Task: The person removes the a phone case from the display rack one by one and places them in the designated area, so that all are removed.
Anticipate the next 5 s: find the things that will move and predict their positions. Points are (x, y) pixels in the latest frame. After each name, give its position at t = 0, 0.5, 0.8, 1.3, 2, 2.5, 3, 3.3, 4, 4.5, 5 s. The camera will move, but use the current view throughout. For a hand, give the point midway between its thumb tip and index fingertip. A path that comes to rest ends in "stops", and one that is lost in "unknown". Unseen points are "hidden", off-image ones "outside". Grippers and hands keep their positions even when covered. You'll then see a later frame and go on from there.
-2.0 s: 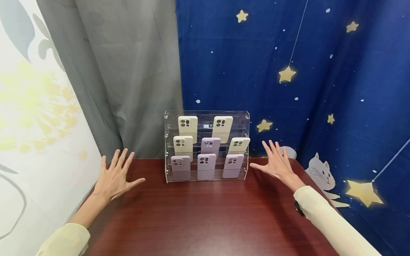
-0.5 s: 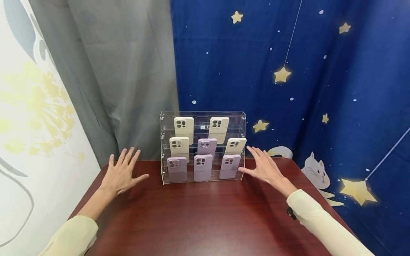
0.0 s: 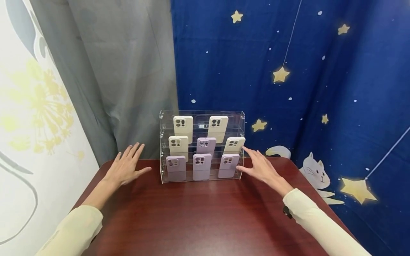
purple phone case: (228, 166) (228, 166) (228, 166) (228, 166) (228, 165) (228, 163) (226, 160) (226, 157) (225, 157) (216, 161) (203, 166)
left hand: (143, 156) (147, 152) (150, 149) (153, 146) (156, 144) stops
right hand: (236, 157) (235, 157) (234, 157) (233, 157) (234, 159) (233, 156) (231, 152) (231, 149) (228, 145) (220, 146) (206, 151)

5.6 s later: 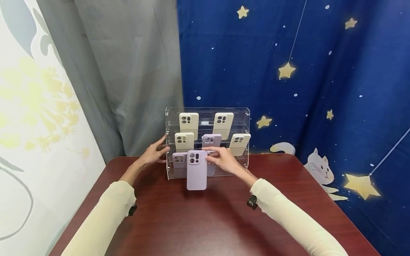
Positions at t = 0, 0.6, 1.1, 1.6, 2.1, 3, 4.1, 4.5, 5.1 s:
purple phone case: (197, 170) (181, 182) (171, 188) (164, 192) (159, 198) (157, 203) stops
right hand: (200, 154) (184, 165) (174, 170) (168, 174) (164, 180) (163, 187) (169, 185) (175, 184) (186, 176)

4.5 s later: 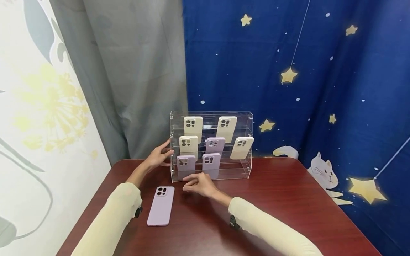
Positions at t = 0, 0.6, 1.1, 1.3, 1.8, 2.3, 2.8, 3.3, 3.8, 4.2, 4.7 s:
right hand: (179, 185) (190, 178) (197, 173) (200, 171) (208, 165) (215, 160) (217, 158) (214, 159) (212, 159) (211, 157) (211, 153)

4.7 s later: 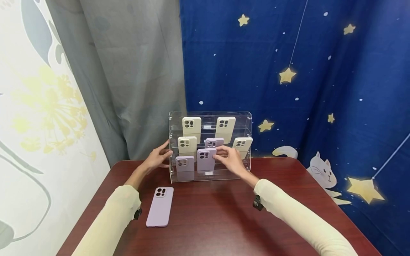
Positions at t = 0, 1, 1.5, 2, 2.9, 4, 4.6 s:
purple phone case: (206, 160) (203, 162) (199, 167) (193, 171) (186, 182) (181, 201) (180, 205)
right hand: (210, 154) (208, 149) (202, 153) (197, 157) (189, 167) (185, 184) (183, 189)

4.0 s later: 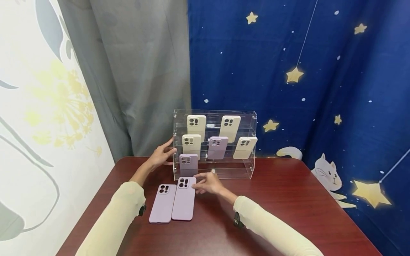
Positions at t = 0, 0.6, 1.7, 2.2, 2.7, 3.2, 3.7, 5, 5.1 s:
right hand: (188, 182) (186, 187) (189, 186) (191, 180) (195, 171) (197, 165) (194, 160) (194, 157) (194, 156)

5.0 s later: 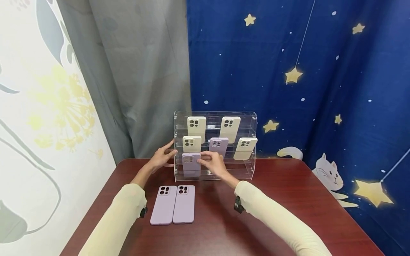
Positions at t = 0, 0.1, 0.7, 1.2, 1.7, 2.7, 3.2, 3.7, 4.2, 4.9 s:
purple phone case: (192, 165) (192, 164) (193, 160) (195, 159) (197, 165) (202, 179) (205, 187) (205, 197) (204, 200) (204, 202)
right hand: (194, 158) (195, 157) (197, 154) (199, 153) (201, 152) (204, 164) (207, 171) (206, 179) (205, 184) (206, 188)

